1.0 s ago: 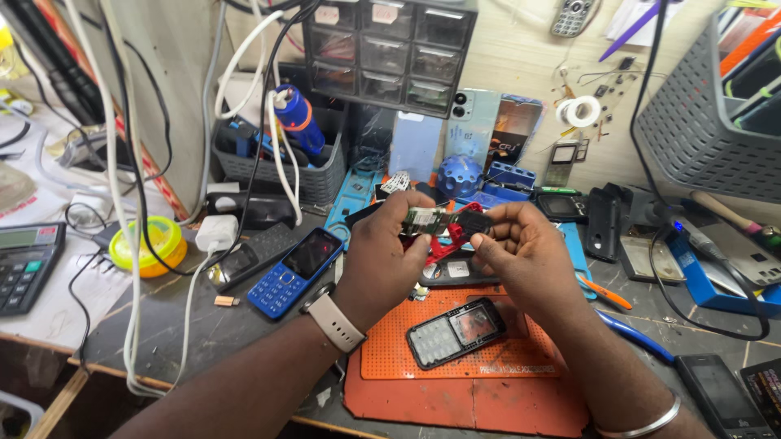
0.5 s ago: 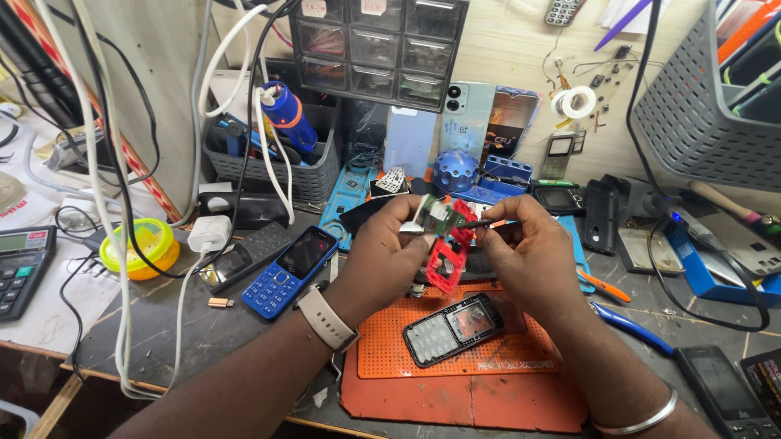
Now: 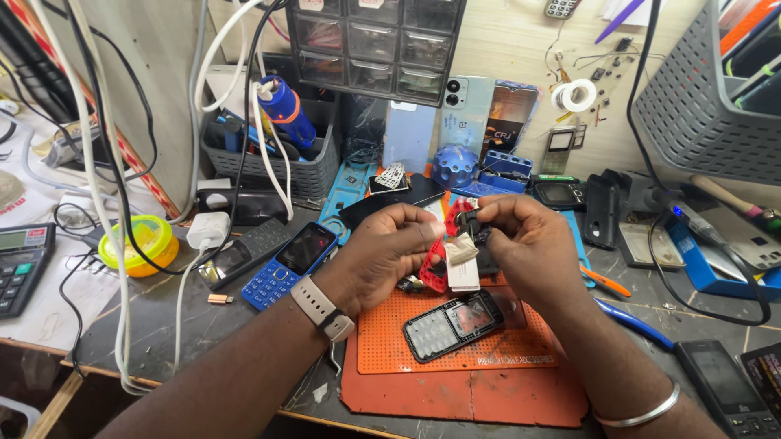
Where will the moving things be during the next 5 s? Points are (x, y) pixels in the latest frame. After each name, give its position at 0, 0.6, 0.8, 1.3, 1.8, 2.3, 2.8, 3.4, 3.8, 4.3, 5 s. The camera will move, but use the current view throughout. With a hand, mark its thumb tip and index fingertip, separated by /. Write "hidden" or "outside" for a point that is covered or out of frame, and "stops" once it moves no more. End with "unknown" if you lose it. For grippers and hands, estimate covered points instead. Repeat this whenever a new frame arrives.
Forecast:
red plastic phone housing: (442, 250) (434, 260) (430, 258) (438, 226) (444, 240) (453, 254) (453, 254) (458, 255) (461, 252) (461, 255) (464, 260)
phone circuit board with white display and black speaker: (463, 244) (459, 253) (454, 254) (437, 237) (435, 227) (439, 234) (435, 236) (438, 231) (439, 229) (437, 232) (439, 237)
left hand: (436, 226)/(434, 218) (435, 238)/(437, 219) (433, 236)/(436, 217) (452, 262)/(442, 207) (441, 235)/(449, 220) (446, 242)/(449, 233) (444, 242)/(443, 230) (438, 241)/(436, 232) (439, 229)/(438, 226) (439, 232)/(437, 237) (444, 246)/(442, 245)
right hand: (490, 232)/(481, 217) (474, 235)/(470, 210) (474, 237)/(468, 219) (468, 238)/(465, 213) (479, 226)/(476, 217) (476, 226)/(482, 212) (475, 225)/(479, 215) (466, 238)/(475, 226) (472, 237)/(476, 205) (472, 236)/(469, 216) (481, 232)/(470, 213)

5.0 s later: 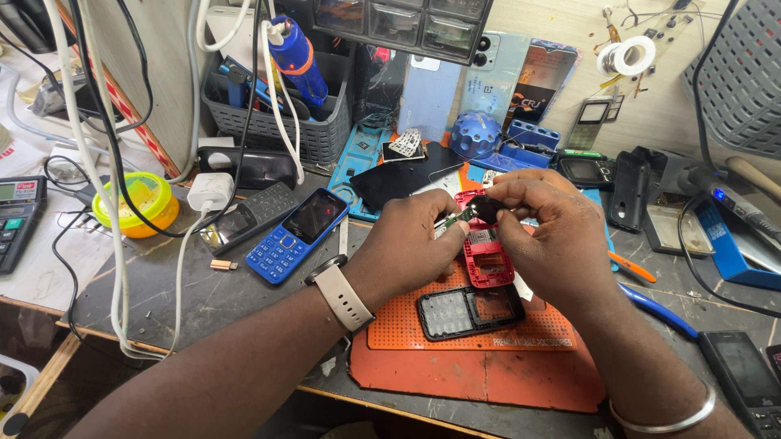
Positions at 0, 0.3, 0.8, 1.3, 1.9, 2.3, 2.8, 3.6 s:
red plastic phone housing: (484, 243) (485, 239) (483, 195) (475, 184) (473, 184) (460, 186) (474, 201) (472, 242)
phone circuit board with white display and black speaker: (459, 217) (458, 216) (460, 203) (457, 202) (466, 220) (454, 220) (463, 221) (463, 233)
left hand: (464, 227)/(461, 225) (466, 224)/(459, 217) (468, 208)/(464, 212) (470, 204)/(452, 189) (462, 194)/(459, 187) (443, 186)/(441, 195) (458, 180)/(464, 175) (455, 181)/(481, 198)
right hand: (504, 214)/(494, 192) (505, 209)/(497, 184) (519, 206)/(497, 199) (495, 209)/(493, 192) (496, 212)/(504, 169) (476, 223)/(492, 186) (497, 208)/(505, 177) (500, 205)/(512, 168)

